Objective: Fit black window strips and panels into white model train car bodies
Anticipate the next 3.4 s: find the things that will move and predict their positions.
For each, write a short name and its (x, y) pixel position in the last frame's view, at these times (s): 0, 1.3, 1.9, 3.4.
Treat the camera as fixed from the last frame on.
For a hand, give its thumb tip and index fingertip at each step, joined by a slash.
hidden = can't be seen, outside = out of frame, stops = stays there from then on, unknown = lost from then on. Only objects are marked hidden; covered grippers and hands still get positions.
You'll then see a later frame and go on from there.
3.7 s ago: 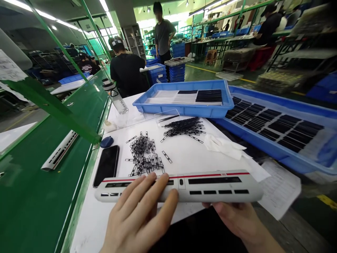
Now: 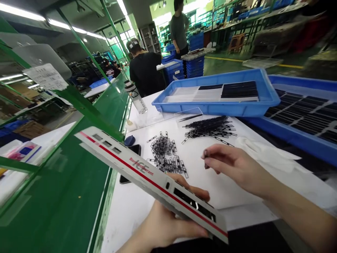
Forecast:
white model train car body with ICE logo: (150, 181) (217, 174) (204, 170) (199, 181)
small black window frame strip: (205, 159) (249, 146) (197, 182) (190, 194)
left hand: (207, 246)/(184, 192) (171, 174)/(172, 173) (180, 188)/(182, 176) (187, 191)/(187, 184)
right hand: (203, 158)/(202, 159) (262, 147)/(252, 142) (205, 183)/(203, 181) (195, 187)/(192, 183)

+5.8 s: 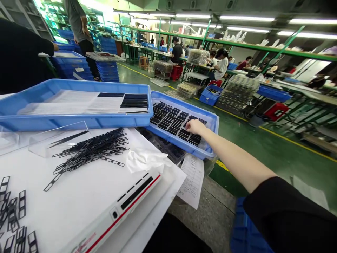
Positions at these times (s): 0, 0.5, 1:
flat black window panel: hidden (189, 124) outside
right hand: (183, 129)/(184, 127) (184, 125)/(185, 123) outside

